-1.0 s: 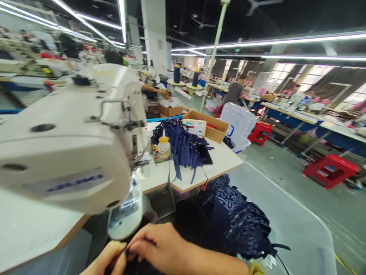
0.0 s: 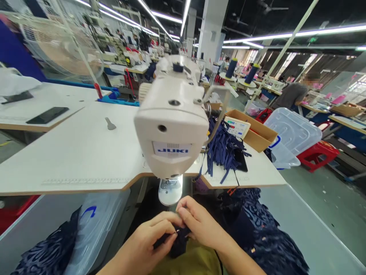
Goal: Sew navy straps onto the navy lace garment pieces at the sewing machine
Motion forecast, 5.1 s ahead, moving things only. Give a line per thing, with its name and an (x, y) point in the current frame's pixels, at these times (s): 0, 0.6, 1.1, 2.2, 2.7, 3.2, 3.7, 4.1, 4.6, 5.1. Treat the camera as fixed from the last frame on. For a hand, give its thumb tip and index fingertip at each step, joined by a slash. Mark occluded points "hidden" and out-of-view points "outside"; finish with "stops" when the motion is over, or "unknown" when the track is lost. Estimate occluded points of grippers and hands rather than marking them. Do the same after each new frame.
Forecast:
navy lace garment piece: (176, 241) (170, 235) (176, 231) (176, 227) (173, 211) (177, 202) (177, 201) (180, 203) (177, 216) (177, 218)
navy strap with metal slider: hidden (187, 205) (195, 208) (197, 212) (185, 184) (184, 177) (186, 183) (187, 189) (189, 198) (186, 194)
left hand: (172, 231)/(173, 239) (176, 217)/(172, 219) (175, 213)/(175, 214) (173, 216)/(174, 217) (165, 216)/(175, 204) (169, 207)/(180, 195) (169, 202)/(178, 188) (167, 207)/(179, 199) (169, 204)/(175, 199) (172, 207)/(176, 205)
right hand: (182, 207)/(179, 211) (182, 220)/(176, 209) (181, 208)/(179, 210) (182, 212)/(181, 214) (178, 191)/(177, 189) (183, 176)/(184, 180) unknown

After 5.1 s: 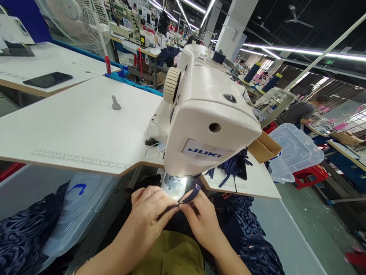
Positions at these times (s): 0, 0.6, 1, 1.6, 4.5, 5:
navy lace garment piece: (178, 219) (182, 202) (180, 199) (180, 198) (188, 211) (176, 213)
left hand: (174, 206)/(178, 204) (164, 202)/(184, 195) (176, 201)/(182, 187) (178, 201)/(184, 188) unknown
right hand: (183, 203)/(179, 205) (187, 178)/(187, 179) (183, 169)/(179, 175) (183, 169)/(176, 162) (193, 189)/(193, 204) (176, 196)/(177, 197)

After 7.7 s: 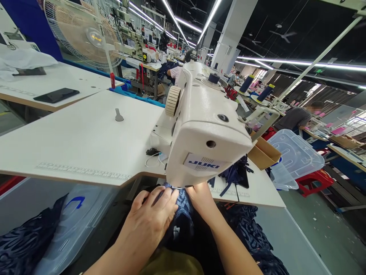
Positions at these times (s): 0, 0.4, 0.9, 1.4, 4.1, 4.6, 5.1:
navy lace garment piece: (181, 218) (182, 213) (179, 214) (179, 214) hidden hidden (173, 226)
navy strap with metal slider: hidden hidden hidden hidden (232, 181) (244, 175) (240, 180)
left hand: (174, 204)/(179, 194) (181, 212)/(182, 194) (171, 217)/(184, 201) (170, 212)/(181, 197) unknown
right hand: (187, 180)/(182, 182) (189, 181)/(185, 180) (189, 185)/(190, 187) (188, 183)/(188, 187) (230, 185)/(234, 189) (254, 179)/(255, 182) (249, 173)/(244, 173)

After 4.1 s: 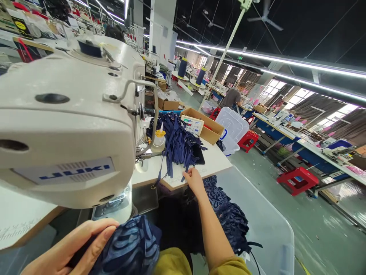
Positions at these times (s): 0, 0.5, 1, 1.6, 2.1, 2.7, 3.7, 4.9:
navy lace garment piece: hidden hidden (105, 258) (97, 269) (100, 265) (99, 263) (114, 257) (113, 254)
navy strap with metal slider: (186, 167) (192, 158) (185, 165) (156, 182) (156, 182) (156, 181) hidden hidden
right hand: (185, 171)/(189, 174) (200, 158)/(202, 160) (192, 156)/(187, 158) (128, 206)/(128, 198) (126, 207)/(127, 199) (127, 202)/(128, 196) (120, 185)/(115, 185) (114, 190)/(108, 176)

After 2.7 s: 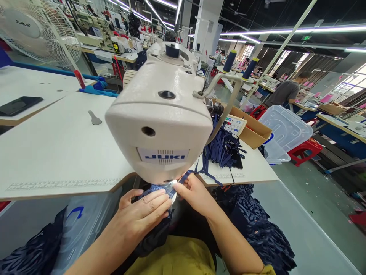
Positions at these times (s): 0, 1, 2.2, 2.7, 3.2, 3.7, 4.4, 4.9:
navy lace garment piece: (157, 225) (167, 225) (166, 223) (170, 220) (167, 219) (167, 225) (178, 244) (164, 216)
left hand: (161, 210)/(172, 202) (172, 201)/(175, 188) (172, 205)/(172, 192) (172, 200)/(173, 187) (172, 201)/(172, 187) (169, 203)/(171, 189) (172, 232)/(173, 245) (155, 215)/(173, 198)
right hand: (175, 184)/(175, 179) (170, 168)/(167, 168) (166, 172)/(163, 159) (170, 167)/(164, 167) unknown

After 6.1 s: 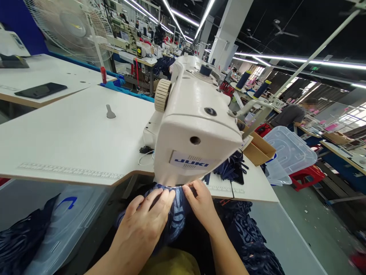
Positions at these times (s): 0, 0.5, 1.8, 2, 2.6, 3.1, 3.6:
navy lace garment piece: (172, 215) (174, 210) (163, 202) (162, 202) (160, 201) stops
left hand: (164, 209)/(174, 196) (181, 229)/(176, 193) (165, 215)/(176, 200) (158, 216)/(174, 200) (157, 215)/(172, 196) stops
right hand: (185, 187)/(184, 191) (208, 200)/(215, 208) (181, 191)/(176, 188) (181, 189)/(176, 194) (181, 186)/(180, 196) stops

